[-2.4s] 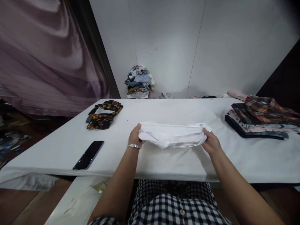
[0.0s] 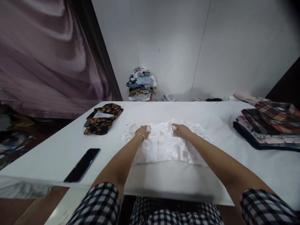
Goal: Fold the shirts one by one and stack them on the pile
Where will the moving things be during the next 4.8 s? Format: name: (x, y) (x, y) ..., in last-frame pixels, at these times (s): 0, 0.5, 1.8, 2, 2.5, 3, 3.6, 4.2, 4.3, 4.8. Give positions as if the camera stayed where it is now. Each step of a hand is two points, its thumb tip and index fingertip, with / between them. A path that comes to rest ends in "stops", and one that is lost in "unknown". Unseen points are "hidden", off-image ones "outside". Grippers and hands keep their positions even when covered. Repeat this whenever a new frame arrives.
white long-sleeved shirt: (165, 142) (162, 136) (166, 140) (168, 140) (170, 141) (172, 137) (176, 139) (179, 142) stops
right hand: (176, 132)/(173, 127) (172, 106)/(172, 103) (224, 144)/(222, 146) (208, 130)/(206, 132) (200, 115)/(200, 115) (202, 132)/(200, 132) (223, 165)/(218, 166) (185, 165)/(179, 157) (185, 162)/(180, 161) (212, 162)/(210, 156)

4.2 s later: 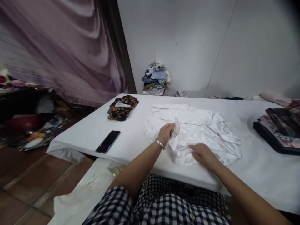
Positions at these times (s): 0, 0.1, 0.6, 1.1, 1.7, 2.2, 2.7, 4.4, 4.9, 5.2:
white long-sleeved shirt: (190, 133) (191, 132) (189, 132) (185, 134) (182, 132) (181, 132) (185, 131) (188, 130) (185, 130) (184, 129)
left hand: (171, 125)/(173, 127) (167, 123)/(168, 123) (151, 136)/(152, 138) (142, 139)/(142, 133) (155, 165)/(156, 163) (152, 145)/(150, 145) (155, 153)/(152, 156) (143, 143)/(148, 142) (146, 148)/(149, 144) (145, 139)/(147, 139)
right hand: (193, 154)/(188, 146) (194, 151)/(188, 150) (221, 156)/(219, 151) (217, 168)/(212, 159) (221, 166)/(214, 159) (240, 159)/(234, 155) (242, 154)/(238, 148) unknown

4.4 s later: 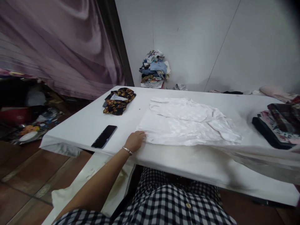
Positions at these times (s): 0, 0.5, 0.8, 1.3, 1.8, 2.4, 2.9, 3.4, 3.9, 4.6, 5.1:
white long-sleeved shirt: (187, 125) (185, 125) (183, 125) (185, 115) (186, 115) (180, 115) (183, 116) (184, 117) (189, 118) (188, 117) (185, 117)
left hand: (141, 139)/(146, 137) (144, 143)/(147, 139) (143, 135)/(145, 135) (153, 111)/(152, 113) (160, 109)/(160, 111) (169, 115)/(165, 116) (151, 112)/(149, 112) (147, 111)/(147, 107) (153, 123)/(156, 118) (154, 98)/(156, 100) (145, 121)/(147, 124)

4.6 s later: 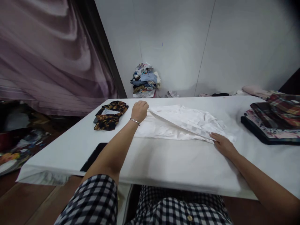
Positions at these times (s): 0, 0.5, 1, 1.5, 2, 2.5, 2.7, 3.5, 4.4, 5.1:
white long-sleeved shirt: (183, 124) (180, 124) (178, 124) (178, 125) (181, 131) (183, 131) (185, 131) (175, 135) (176, 135) (174, 138)
left hand: (146, 110)/(148, 111) (140, 134)/(142, 136) (140, 137)/(144, 136) (138, 139)/(141, 140) (136, 149)/(140, 149) (135, 154)/(139, 154) (150, 142)/(149, 135) (154, 137)/(151, 131) stops
right hand: (215, 141)/(209, 135) (213, 142)/(208, 136) (217, 144)/(211, 139) (226, 143)/(218, 139) (229, 152)/(221, 147) (190, 151)/(185, 141) (189, 151)/(185, 141) (188, 108)/(189, 111) (179, 122)/(178, 125) (159, 119)/(157, 119)

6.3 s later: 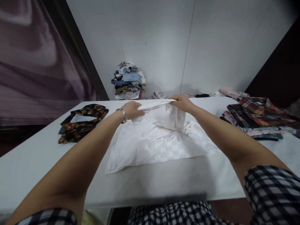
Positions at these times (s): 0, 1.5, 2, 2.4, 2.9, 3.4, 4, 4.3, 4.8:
white long-sleeved shirt: (162, 139) (168, 137) (167, 142) (167, 143) (165, 147) (159, 149) (160, 146) (167, 142) (166, 142)
left hand: (145, 114)/(143, 114) (125, 118)/(125, 119) (123, 149)/(124, 151) (121, 148)/(123, 149) (125, 148)/(127, 146) (160, 133)/(164, 130) (156, 140)/(156, 137) (148, 140)/(150, 134) (120, 131)/(126, 128)

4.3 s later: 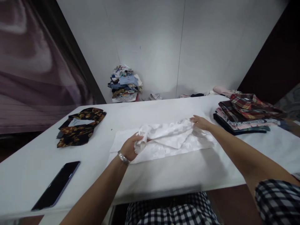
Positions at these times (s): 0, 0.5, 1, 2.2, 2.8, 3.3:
white long-sleeved shirt: (163, 140) (162, 140) (162, 142) (156, 142) (154, 141) (156, 143)
left hand: (144, 138)/(146, 133) (118, 132)/(123, 129) (123, 137)/(123, 139) (139, 147)/(140, 143) (136, 147)/(137, 143) (135, 147)/(135, 144)
right hand: (194, 125)/(189, 125) (183, 119)/(183, 120) (178, 121)/(180, 117) (191, 123)/(193, 118) (188, 123)/(185, 120) (190, 125)/(187, 125)

